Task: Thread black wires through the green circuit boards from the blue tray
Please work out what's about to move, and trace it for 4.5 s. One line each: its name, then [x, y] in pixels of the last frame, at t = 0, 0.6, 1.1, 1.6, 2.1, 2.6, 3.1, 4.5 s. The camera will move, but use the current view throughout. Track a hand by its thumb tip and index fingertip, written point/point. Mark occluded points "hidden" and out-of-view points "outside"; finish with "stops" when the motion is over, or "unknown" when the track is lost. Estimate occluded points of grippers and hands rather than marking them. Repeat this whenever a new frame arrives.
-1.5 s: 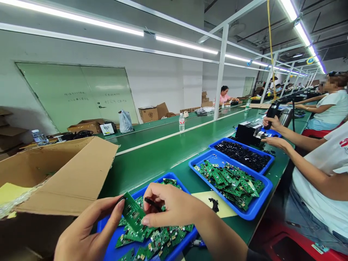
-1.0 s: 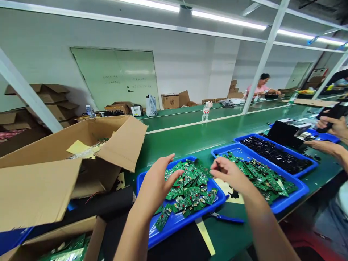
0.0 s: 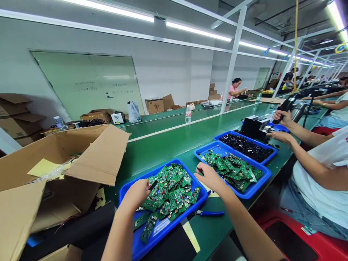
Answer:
green circuit board: [151, 183] [150, 181] [151, 180] [161, 174] [155, 179] [144, 177] [145, 181] [156, 177]
short black strip: [232, 163] [223, 167] [224, 155] [192, 162] [169, 164] [156, 169] [157, 183] [156, 185]
left hand: [146, 192]/[149, 192] [146, 186]/[144, 190] [148, 184]/[144, 188] [158, 180]/[157, 181] [160, 184]/[156, 181] [157, 175]/[153, 179] [158, 178]/[153, 185] [156, 177]/[159, 188]
right hand: [197, 174]/[199, 175] [221, 169]/[222, 166] [220, 157]/[223, 155] [186, 166]/[188, 164] [160, 174]/[166, 168] [159, 174]/[153, 172] [161, 168]/[155, 163] [164, 177]/[166, 184]

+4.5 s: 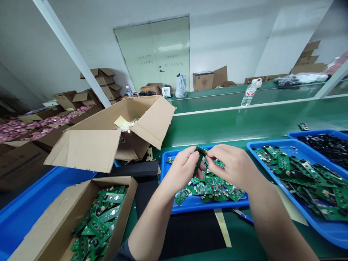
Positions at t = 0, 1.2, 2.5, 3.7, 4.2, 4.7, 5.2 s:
green circuit board: [200, 154] [203, 154] [205, 152] [211, 155] [209, 154] [208, 156] [212, 153]
short black strip: [199, 161] [205, 154] [212, 141] [215, 157] [213, 156] [211, 155] [214, 151]
left hand: [200, 154]/[202, 166] [204, 151]/[203, 166] [207, 158]/[215, 146] [200, 153]/[208, 143] [201, 153]/[206, 142] [212, 169]/[207, 150] [215, 163]/[210, 148]
right hand: [210, 157]/[211, 165] [214, 149]/[213, 152] [215, 152]/[213, 156] [221, 153]/[219, 167] [217, 161]/[222, 177] [211, 158]/[217, 168] [214, 151]/[214, 133]

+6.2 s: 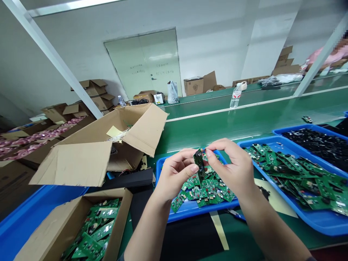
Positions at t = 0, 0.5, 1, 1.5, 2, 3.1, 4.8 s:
short black strip: [201, 156] [203, 158] [209, 154] hidden hidden [199, 155] hidden
left hand: [200, 169]/[201, 158] [204, 174]/[209, 170] [206, 173]/[205, 159] [203, 170]/[203, 154] [202, 169]/[202, 155] [204, 164]/[202, 158] [159, 241]/[156, 239]
right hand: [209, 152]/[208, 156] [209, 154]/[203, 155] [214, 156]/[210, 142] [212, 161]/[207, 165] [211, 164]/[203, 165] [204, 155]/[197, 149] unknown

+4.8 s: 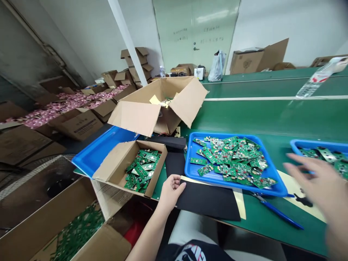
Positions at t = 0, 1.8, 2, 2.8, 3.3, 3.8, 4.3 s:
green circuit board: hidden hidden hidden [216, 147] [221, 163] stops
left hand: [186, 183]/[182, 181] [179, 180]/[183, 181] [182, 168]/[184, 166] [219, 147]/[213, 148] [224, 155]/[222, 160] [225, 157]/[223, 162] [227, 153]/[218, 163]

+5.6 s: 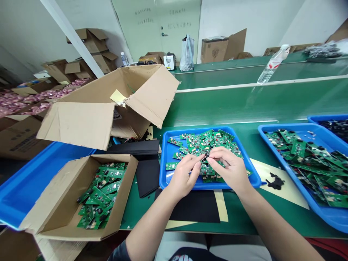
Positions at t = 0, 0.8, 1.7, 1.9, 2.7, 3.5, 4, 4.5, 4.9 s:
green circuit board: [205, 159] [194, 156] [203, 164] [203, 164] [200, 159] [204, 163] [205, 166] [207, 167] [205, 177]
long black strip: [208, 157] [203, 177] [220, 186] [217, 184] [225, 189] [236, 188] [237, 188] [212, 164] [210, 165]
left hand: [200, 164]/[207, 155] [195, 162]/[196, 149] [204, 173]/[206, 158] [203, 172]/[207, 158] [202, 165]/[200, 150] [204, 173]/[205, 157] [205, 173]/[207, 159] [207, 176]/[212, 162] [205, 174]/[212, 176]
right hand: [209, 160]/[208, 162] [221, 161]/[213, 164] [205, 166]/[208, 170] [208, 166]/[208, 168] [205, 167]/[206, 171] [207, 168]/[209, 170] [208, 168]/[210, 169] [214, 161]/[210, 165] [216, 163]/[211, 166]

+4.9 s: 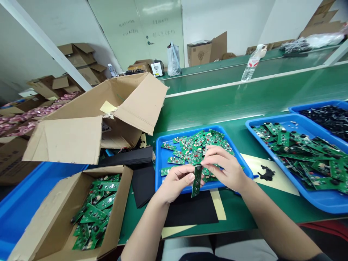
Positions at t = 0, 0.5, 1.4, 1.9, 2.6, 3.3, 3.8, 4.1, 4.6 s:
green circuit board: [197, 180] [195, 165] [193, 163] [193, 166] [192, 165] [196, 169] [201, 181] [200, 182] [191, 171]
long black strip: [200, 167] [198, 156] [199, 170] [211, 188] [213, 187] [211, 190] [217, 199] [216, 197] [221, 198]
left hand: [196, 177]/[204, 177] [198, 173]/[195, 162] [192, 171]/[191, 159] [195, 172]/[193, 162] [192, 170]/[191, 162] [196, 173]/[199, 162] [196, 173]/[199, 166] [197, 173]/[198, 167] [183, 161]/[184, 158]
right hand: [206, 164]/[201, 168] [219, 154]/[215, 150] [204, 177]/[199, 183] [198, 168]/[200, 172] [196, 167]/[202, 176] [197, 168]/[201, 172] [200, 172]/[204, 177] stops

